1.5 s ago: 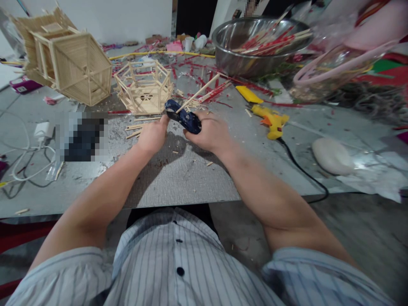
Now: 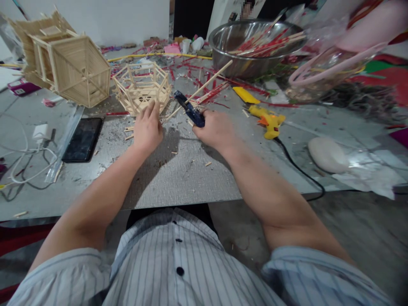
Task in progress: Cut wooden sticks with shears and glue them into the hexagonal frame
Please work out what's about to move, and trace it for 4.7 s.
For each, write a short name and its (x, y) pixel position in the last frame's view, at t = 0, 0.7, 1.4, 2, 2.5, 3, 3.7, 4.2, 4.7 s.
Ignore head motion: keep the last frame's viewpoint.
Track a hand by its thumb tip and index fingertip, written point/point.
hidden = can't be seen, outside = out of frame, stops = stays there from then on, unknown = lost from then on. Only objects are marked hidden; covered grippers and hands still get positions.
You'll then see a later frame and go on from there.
dark blue shears: (190, 109) (184, 116) (183, 116) (185, 118) (185, 118) (184, 117) (182, 117) (182, 127) (180, 129)
left hand: (159, 122)/(164, 106) (174, 117)/(174, 121) (174, 117)/(175, 123) (179, 118)/(176, 129) (180, 118)/(176, 130) (179, 116)/(174, 129) (177, 117)/(173, 128) (165, 125)/(166, 130) (163, 128)/(163, 129)
right hand: (193, 125)/(195, 120) (191, 132)/(188, 120) (189, 130)/(188, 124) (190, 132)/(186, 117) (189, 131)/(186, 120) (189, 132)/(189, 125) (189, 130)/(188, 124) (181, 137)/(185, 140) (178, 139)/(180, 139)

